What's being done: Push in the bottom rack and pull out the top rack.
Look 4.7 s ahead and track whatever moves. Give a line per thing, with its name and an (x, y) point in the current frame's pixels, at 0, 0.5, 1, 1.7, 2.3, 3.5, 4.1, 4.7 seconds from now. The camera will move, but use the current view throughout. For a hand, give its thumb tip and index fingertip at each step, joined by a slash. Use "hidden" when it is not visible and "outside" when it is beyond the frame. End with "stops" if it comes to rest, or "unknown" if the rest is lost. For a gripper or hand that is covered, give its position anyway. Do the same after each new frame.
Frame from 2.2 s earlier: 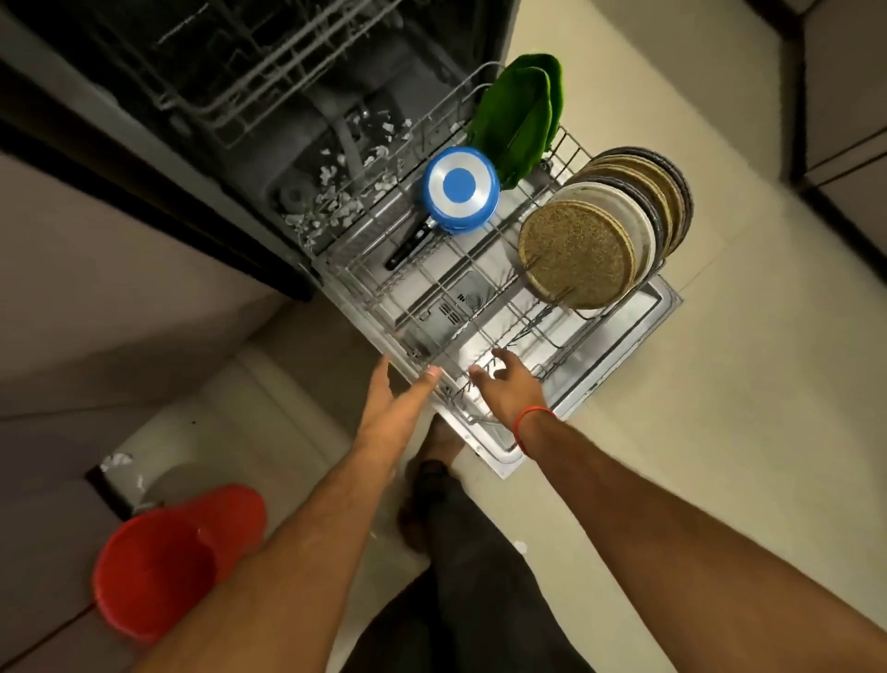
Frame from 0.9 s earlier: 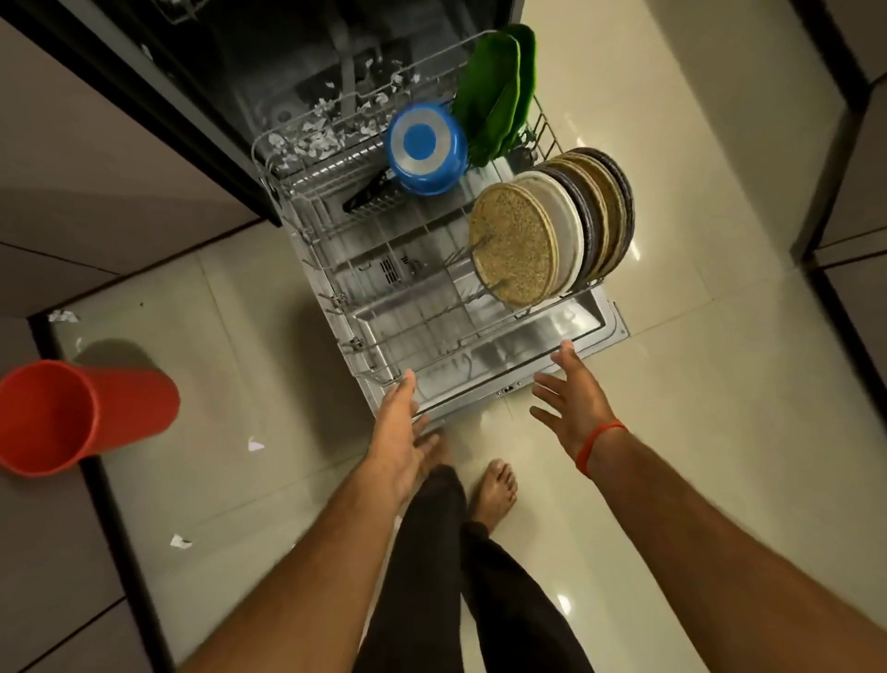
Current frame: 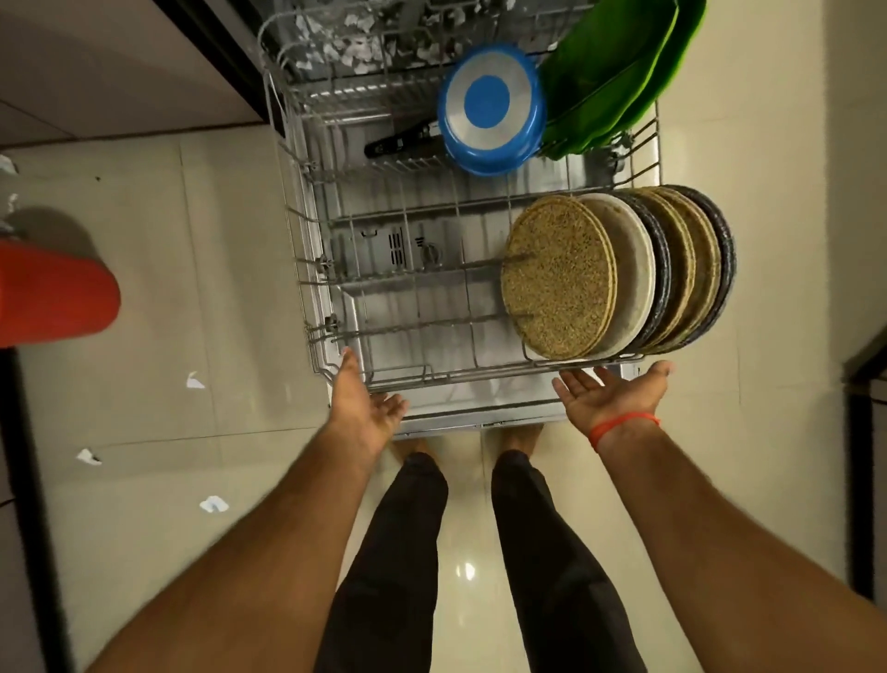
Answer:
lower dishwasher rack loaded with dishes: (464, 201) (472, 196) (461, 91) outside outside outside stops
left hand: (355, 345)/(370, 370) (340, 343)/(364, 361) (324, 219)/(364, 238) (298, 13)/(328, 76) outside outside (386, 68)/(383, 78) (362, 240)/(377, 259)
right hand: (661, 357)/(591, 363) (668, 326)/(591, 333) (661, 200)/(582, 222) outside/(572, 33) outside outside (674, 3)/(641, 45) (656, 205)/(628, 219)

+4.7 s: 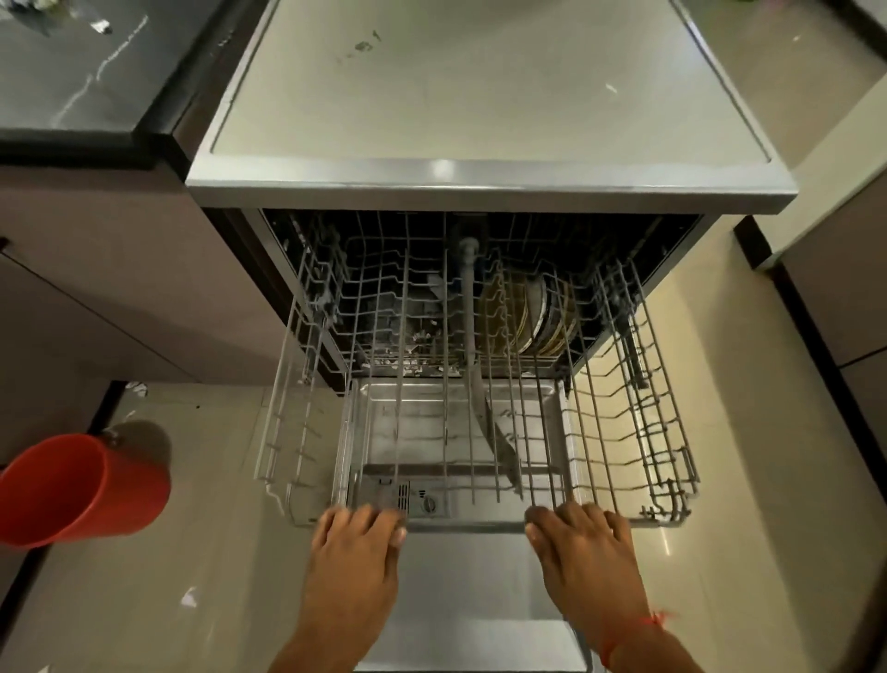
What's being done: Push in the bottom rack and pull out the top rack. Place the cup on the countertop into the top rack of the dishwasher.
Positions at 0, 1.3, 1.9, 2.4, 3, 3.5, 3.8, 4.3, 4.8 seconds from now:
left hand: (391, 529)/(396, 537) outside unknown
right hand: (539, 529)/(533, 529) outside/(460, 607) unknown

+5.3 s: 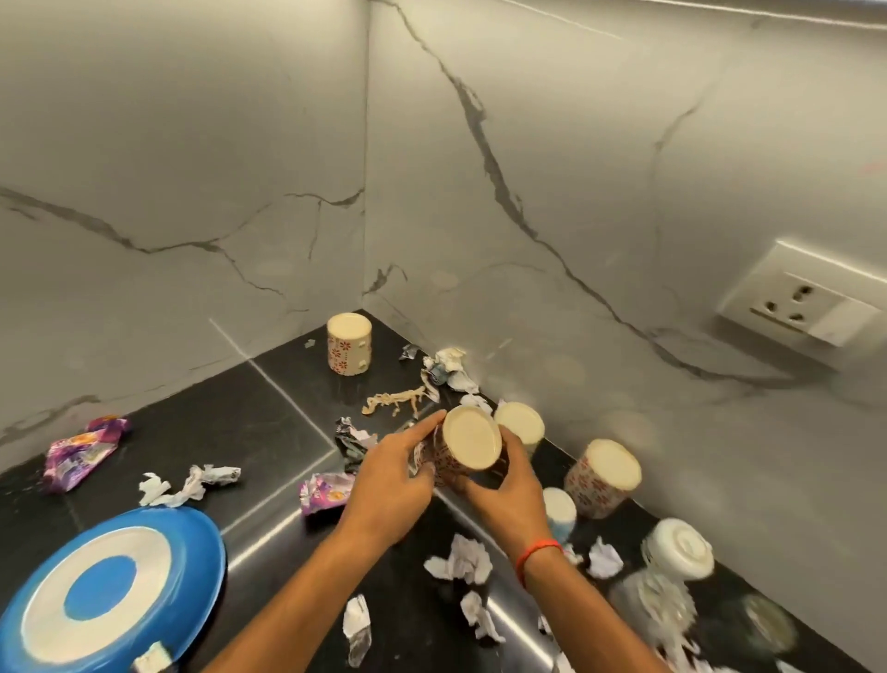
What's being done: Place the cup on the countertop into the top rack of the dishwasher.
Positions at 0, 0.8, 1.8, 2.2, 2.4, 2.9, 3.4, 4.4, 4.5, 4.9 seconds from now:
cream cup with red flowers: (467, 444) outside hidden hidden hidden hidden hidden hidden hidden hidden
left hand: (429, 466)/(447, 406) outside unknown

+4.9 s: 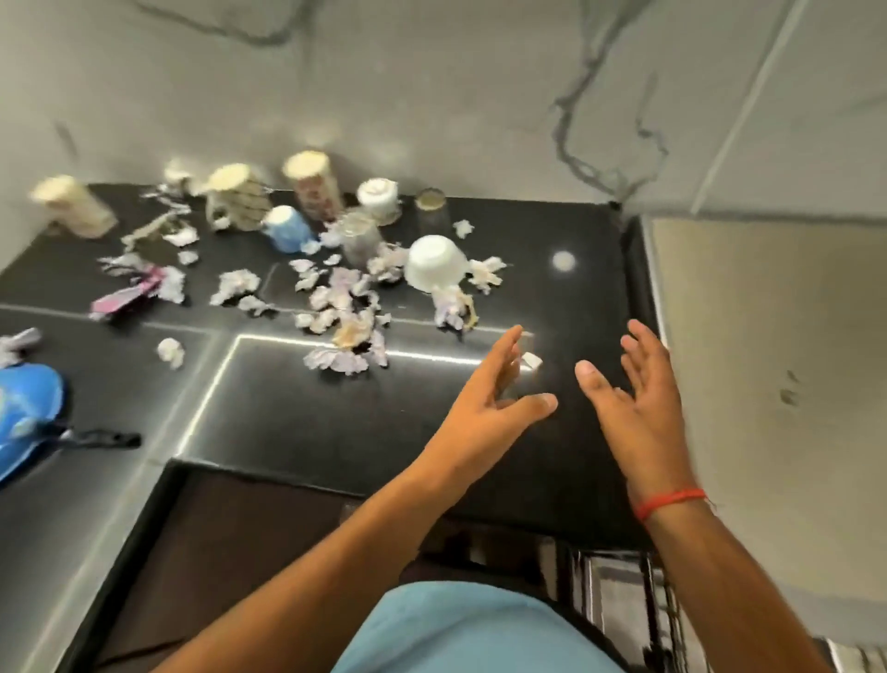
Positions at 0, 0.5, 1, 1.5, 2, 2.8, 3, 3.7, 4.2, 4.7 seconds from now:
cream cup with red flowers: (313, 185) (313, 185) (313, 185) (311, 171) (301, 152) (503, 219) (627, 317) outside outside outside
left hand: (553, 400)/(523, 325) (336, 280)/(290, 235) (271, 193)/(245, 172) (295, 161)/(301, 158) (292, 167)/(276, 127) (474, 200)/(483, 164) (592, 295)/(612, 251) outside outside outside
right hand: (581, 364)/(629, 315) (372, 275)/(398, 216) (272, 176)/(299, 138) (305, 171)/(327, 166) (302, 177)/(300, 135) (485, 209)/(545, 145) (609, 309)/(707, 241) outside outside outside

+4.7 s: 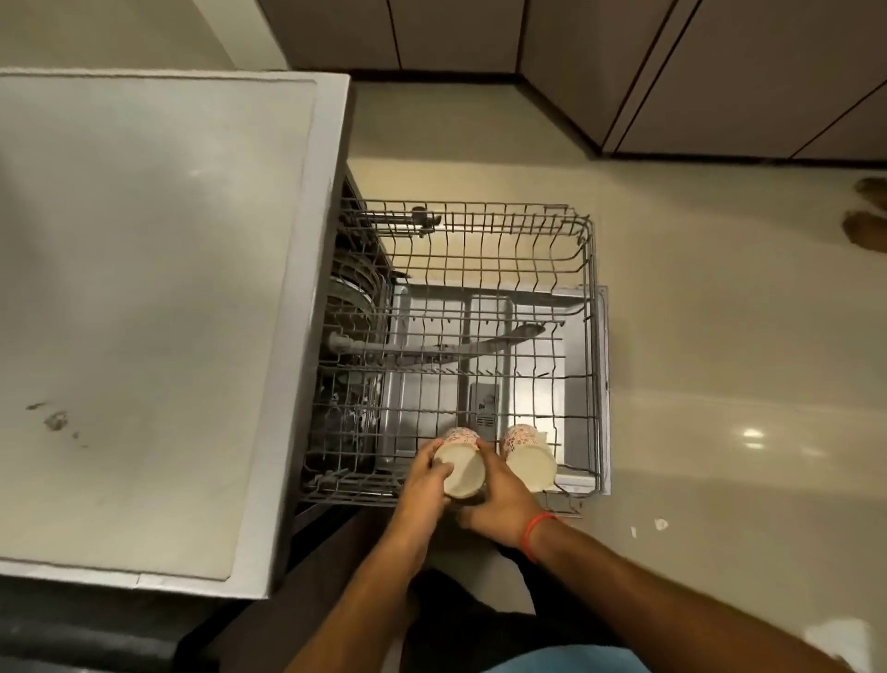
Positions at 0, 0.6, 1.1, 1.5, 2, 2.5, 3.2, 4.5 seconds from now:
left hand: (449, 470)/(454, 444) (459, 448)/(460, 437) (383, 505)/(382, 463) outside outside unknown
right hand: (462, 516)/(469, 442) (460, 505)/(478, 440) (417, 514)/(432, 441) (140, 657)/(147, 548) outside outside unknown

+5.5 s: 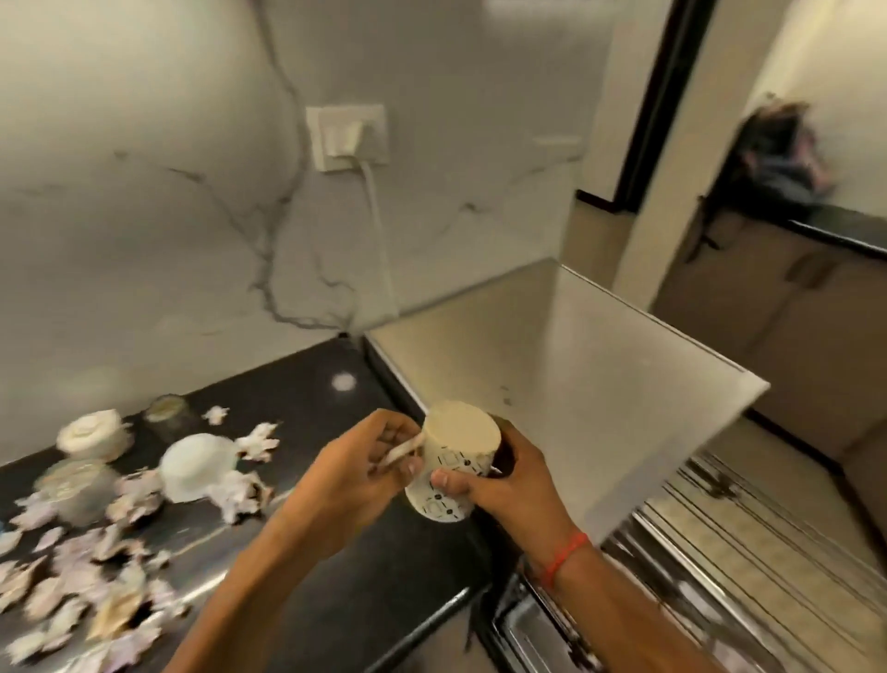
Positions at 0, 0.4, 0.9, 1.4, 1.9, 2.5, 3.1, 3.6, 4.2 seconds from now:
cream mug with dark pattern: (452, 461) (600, 491) (754, 606) (680, 620) (635, 607) (609, 624) stops
left hand: (415, 467)/(419, 437) (567, 494)/(571, 442) (691, 589)/(701, 543) (719, 604)/(697, 585) (688, 587)/(672, 585) (640, 606)/(638, 610) (680, 561)/(662, 552) (652, 495)/(614, 470) (294, 502)/(279, 475)
right hand: (436, 485)/(461, 424) (575, 503)/(621, 467) (723, 604)/(797, 595) (668, 617)/(716, 605) (622, 593)/(671, 592) (601, 608)/(640, 614) (665, 617)/(691, 595) (654, 509)/(669, 472) (364, 484)/(370, 430)

